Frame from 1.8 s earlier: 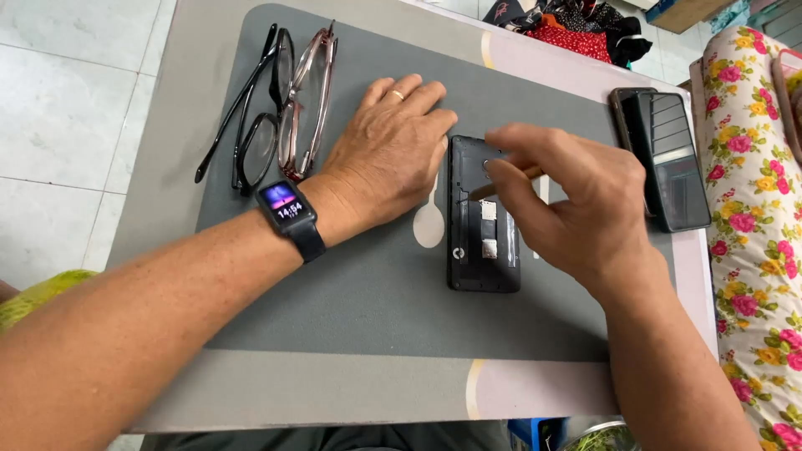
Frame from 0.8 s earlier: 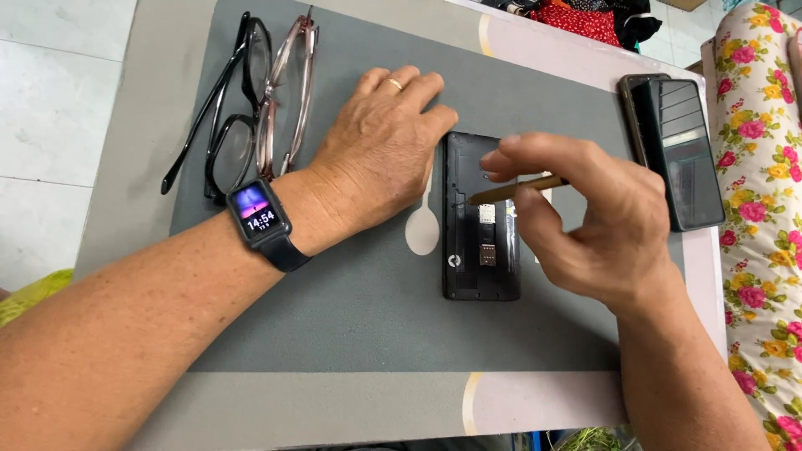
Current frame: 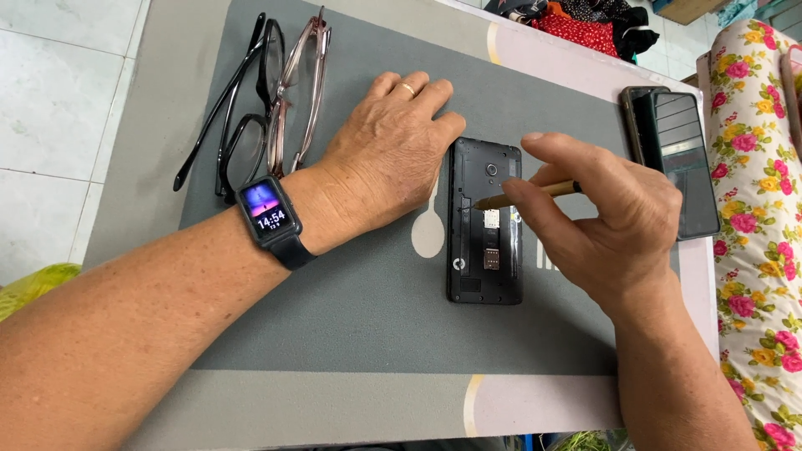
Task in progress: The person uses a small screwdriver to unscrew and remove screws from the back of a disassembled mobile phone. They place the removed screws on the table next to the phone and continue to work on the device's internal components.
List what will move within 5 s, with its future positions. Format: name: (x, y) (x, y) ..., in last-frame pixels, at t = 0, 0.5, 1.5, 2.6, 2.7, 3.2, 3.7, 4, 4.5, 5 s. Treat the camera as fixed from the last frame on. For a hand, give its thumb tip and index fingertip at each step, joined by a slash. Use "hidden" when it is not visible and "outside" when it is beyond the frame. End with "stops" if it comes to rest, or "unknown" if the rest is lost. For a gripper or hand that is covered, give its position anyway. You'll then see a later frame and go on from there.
small brass-colored screwdriver: (526, 195) (521, 198) (521, 194) (521, 198) (521, 198) (530, 191) (532, 197) (528, 197) (515, 168) (520, 172)
left hand: (416, 143)/(437, 143) (422, 139)/(437, 139) (421, 141)/(439, 141) (419, 138)/(435, 146) (420, 140)/(437, 144) (436, 140)/(441, 141) (430, 137)/(457, 124) (428, 137)/(454, 130) (436, 135)/(453, 126) (428, 133)/(435, 145)
right hand: (509, 175)/(532, 145) (523, 170)/(522, 156) (530, 172)/(529, 145) (519, 178)/(525, 152) (527, 188)/(519, 155) (527, 172)/(527, 146) (538, 186)/(521, 150) (511, 173)/(521, 155) (517, 153)/(477, 127) (520, 157)/(503, 116)

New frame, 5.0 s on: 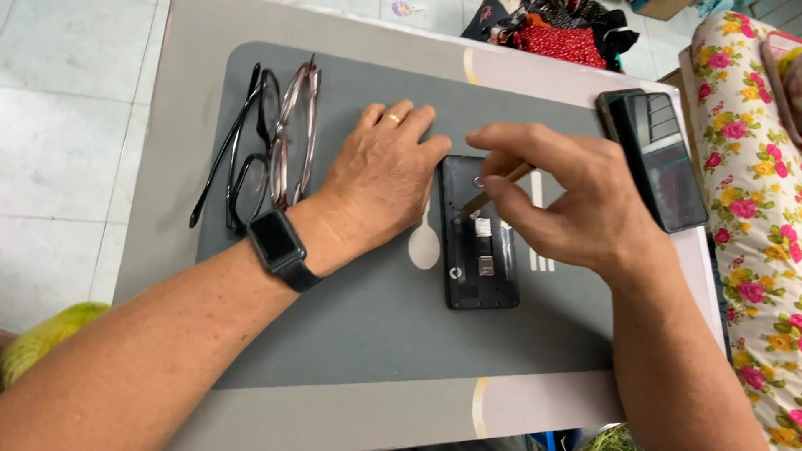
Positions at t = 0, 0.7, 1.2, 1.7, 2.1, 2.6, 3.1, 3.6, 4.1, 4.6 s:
small brass-colored screwdriver: (496, 188) (502, 186) (505, 197) (494, 203) (477, 213) (538, 150) (510, 149) (505, 138) (475, 126) (483, 127)
left hand: (415, 156)/(422, 167) (413, 160)/(422, 168) (417, 158)/(421, 168) (420, 160)/(423, 166) (423, 158)/(424, 166) (422, 158)/(424, 166) (432, 161)/(425, 169) (429, 161)/(428, 164) (421, 167)/(434, 157) (427, 162)/(439, 153)
right hand: (496, 174)/(475, 140) (496, 164)/(496, 133) (485, 163)/(492, 152) (474, 173)/(474, 162) (485, 182)/(466, 177) (544, 116)/(546, 105) (508, 124)/(507, 108) (508, 125)/(493, 87) (486, 120)/(445, 93) (500, 111)/(461, 96)

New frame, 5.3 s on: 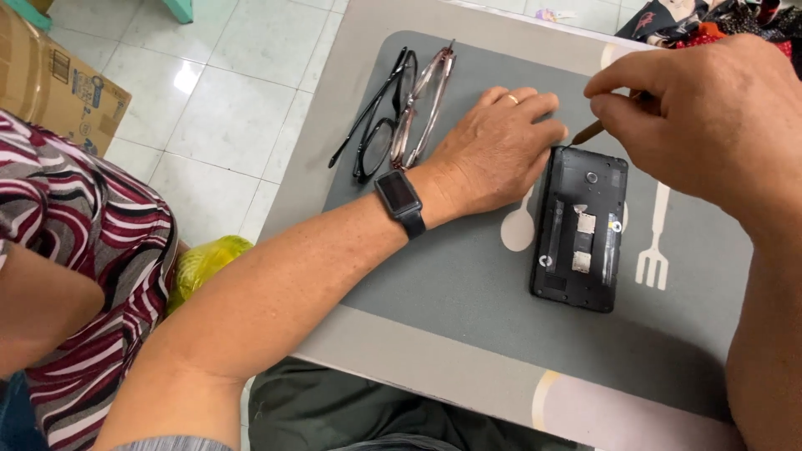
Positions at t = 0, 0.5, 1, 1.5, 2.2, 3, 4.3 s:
small brass-colored screwdriver: (599, 125) (605, 122) (620, 110) (612, 108) (619, 106) (613, 113) (609, 114)
right hand: (623, 90)/(597, 91) (637, 93)/(593, 77) (633, 108)/(596, 75) (649, 97)/(583, 76) (637, 106)/(584, 87) (601, 98)/(593, 71) (609, 92)/(584, 70)

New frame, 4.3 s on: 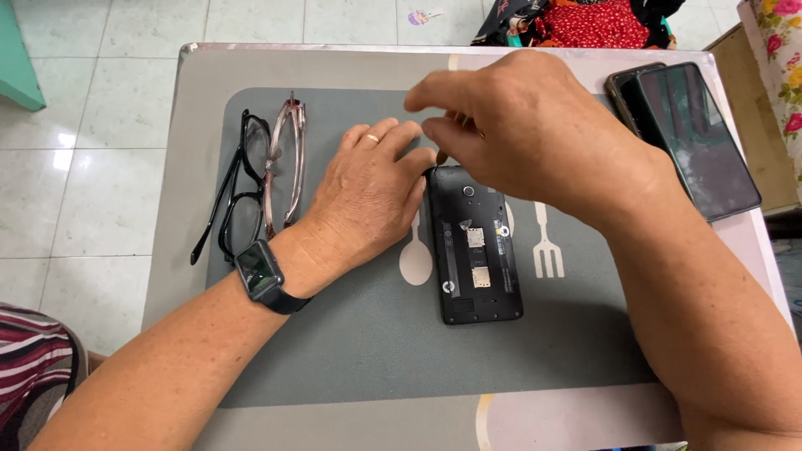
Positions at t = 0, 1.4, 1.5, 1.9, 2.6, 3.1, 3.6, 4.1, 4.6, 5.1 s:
small brass-colored screwdriver: (451, 135) (458, 136) (456, 138) (454, 140) (442, 153) (440, 156) (445, 145) (445, 143) (447, 141) (451, 145)
left hand: (417, 178)/(422, 165) (420, 177)/(428, 155) (419, 177)/(427, 157) (415, 175)/(425, 160) (419, 177)/(424, 161) (420, 175)/(421, 163) (419, 176)/(422, 162) (419, 174)/(422, 160) (419, 173)/(419, 165) (418, 175)/(435, 149)
right hand: (442, 115)/(414, 99) (468, 133)/(408, 107) (466, 140)/(405, 117) (444, 100)/(432, 76) (457, 112)/(412, 81) (462, 122)/(406, 87) (458, 109)/(415, 92) (447, 105)/(419, 96) (458, 115)/(411, 74) (450, 112)/(435, 111)

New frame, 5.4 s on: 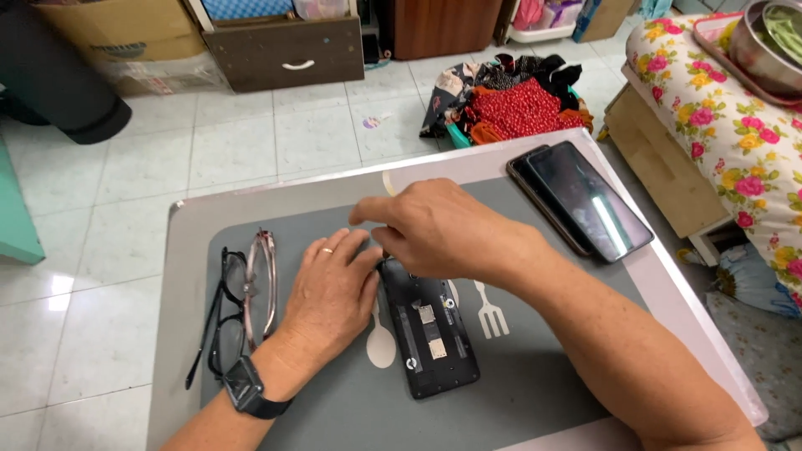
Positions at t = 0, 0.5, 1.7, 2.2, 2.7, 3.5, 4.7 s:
left hand: (378, 275)/(380, 253) (374, 275)/(380, 255) (375, 267)/(380, 270) (371, 273)/(377, 262) (372, 272)/(372, 269) (361, 263)/(367, 272) (359, 269)/(368, 269)
right hand: (383, 230)/(355, 220) (376, 233)/(350, 219) (399, 229)/(367, 209) (392, 235)/(352, 205) (384, 243)/(360, 216) (394, 232)/(360, 223) (407, 243)/(356, 221)

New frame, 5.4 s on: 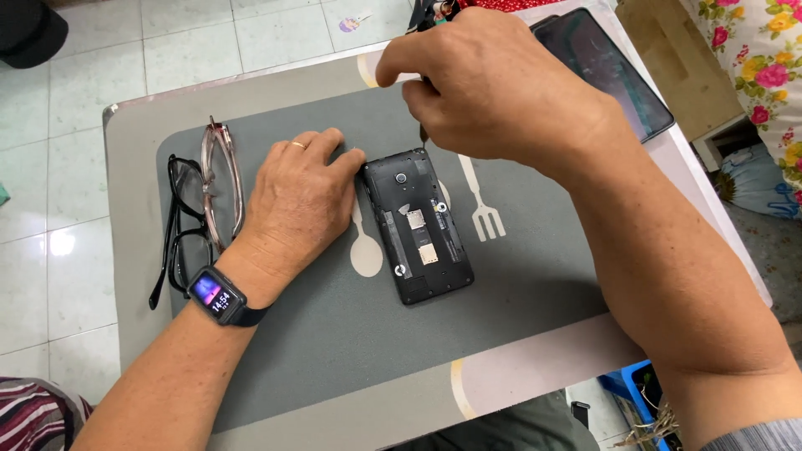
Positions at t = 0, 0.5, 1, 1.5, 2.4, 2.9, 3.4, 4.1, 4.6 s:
small brass-colored screwdriver: (424, 125) (421, 136) (426, 122) (427, 115) hidden hidden hidden (433, 147) (436, 144)
black phone with back cover removed: (417, 227) (417, 227) (417, 227) (417, 227) (427, 265) (426, 260) (426, 260) (411, 254) (408, 255)
left hand: (342, 169)/(354, 159) (343, 169)/(355, 157) (341, 170)/(357, 157) (342, 171)/(356, 157) (455, 257)/(448, 229) unknown
right hand: (431, 79)/(387, 81) (420, 84)/(389, 87) (444, 91)/(389, 76) (441, 89)/(386, 73) (425, 124)/(407, 110) (426, 141)/(394, 103) (427, 135)/(406, 91) (431, 138)/(402, 90) (444, 135)/(405, 86)

